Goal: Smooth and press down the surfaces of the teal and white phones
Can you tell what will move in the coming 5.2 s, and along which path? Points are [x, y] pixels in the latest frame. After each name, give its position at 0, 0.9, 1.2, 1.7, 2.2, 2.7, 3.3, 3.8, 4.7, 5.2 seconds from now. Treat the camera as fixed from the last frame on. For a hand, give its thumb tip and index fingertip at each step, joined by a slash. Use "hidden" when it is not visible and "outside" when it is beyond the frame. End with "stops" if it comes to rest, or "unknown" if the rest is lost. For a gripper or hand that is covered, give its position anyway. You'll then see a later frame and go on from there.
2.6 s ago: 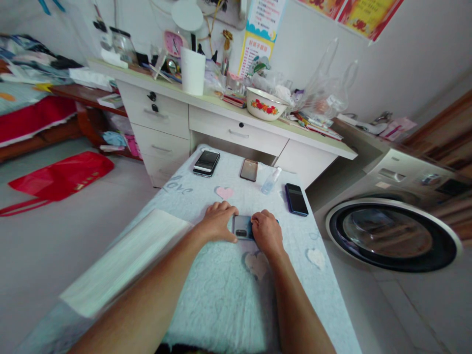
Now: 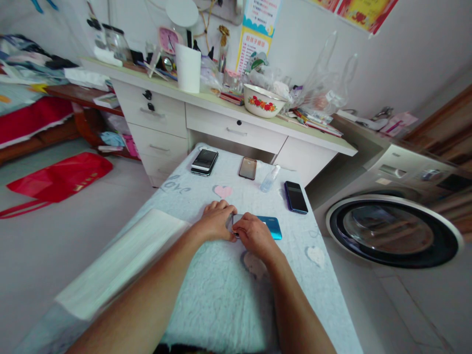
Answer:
right hand: [239, 230]/[233, 232] [237, 233]/[231, 236] [240, 233]/[234, 235] [239, 230]/[233, 233] [239, 232]/[233, 234] [250, 228]/[244, 230] [238, 230]/[233, 232] [247, 226]/[240, 230] [245, 224]/[238, 226] [240, 227]/[234, 229]

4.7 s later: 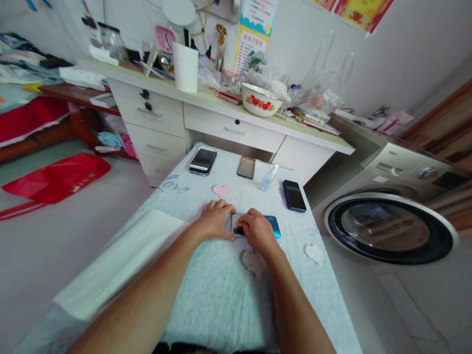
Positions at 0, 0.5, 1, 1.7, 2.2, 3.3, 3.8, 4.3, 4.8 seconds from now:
left hand: [232, 241]/[235, 214] [233, 241]/[235, 214] [231, 241]/[235, 214] [221, 225]/[234, 216] [223, 224]/[234, 216] stops
right hand: [244, 223]/[237, 225] [239, 226]/[233, 228] [239, 225]/[233, 227] [234, 229]/[229, 231] [234, 236]/[229, 240] [235, 235]/[230, 238] [237, 239]/[231, 242] [233, 232]/[229, 236] [236, 223]/[232, 227]

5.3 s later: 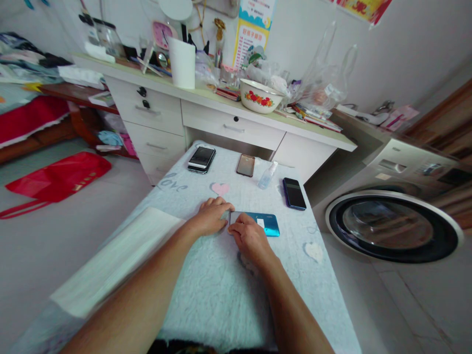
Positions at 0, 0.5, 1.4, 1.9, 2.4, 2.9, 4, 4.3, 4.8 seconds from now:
right hand: [233, 230]/[228, 234] [233, 224]/[229, 228] [244, 223]/[239, 227] [236, 228]/[230, 231] [247, 229]/[241, 232] [234, 227]/[230, 231] [236, 235]/[231, 237] [234, 234]/[230, 238] [250, 233]/[243, 236]

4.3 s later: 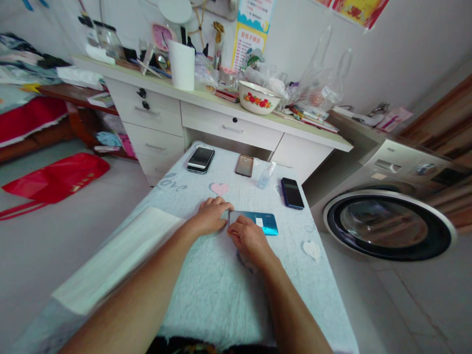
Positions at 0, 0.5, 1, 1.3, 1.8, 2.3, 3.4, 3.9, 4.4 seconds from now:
left hand: [224, 221]/[232, 213] [224, 222]/[232, 212] [223, 222]/[233, 212] [224, 222]/[232, 212] [223, 223]/[232, 213] [223, 224]/[233, 212] [229, 238]/[233, 212] stops
right hand: [233, 233]/[229, 236] [248, 232]/[242, 235] [243, 233]/[237, 236] [234, 233]/[230, 236] [245, 233]/[238, 236] [248, 230]/[241, 232] [245, 229]/[240, 231] [249, 233]/[243, 236] [257, 231]/[251, 235]

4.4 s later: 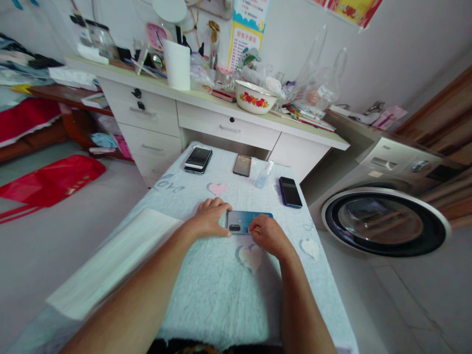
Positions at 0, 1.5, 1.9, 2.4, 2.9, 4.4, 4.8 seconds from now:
right hand: [256, 231]/[249, 234] [242, 227]/[238, 230] [245, 233]/[238, 236] [256, 232]/[250, 236] [269, 231]/[262, 234] [243, 225]/[238, 227] [245, 231]/[238, 233]

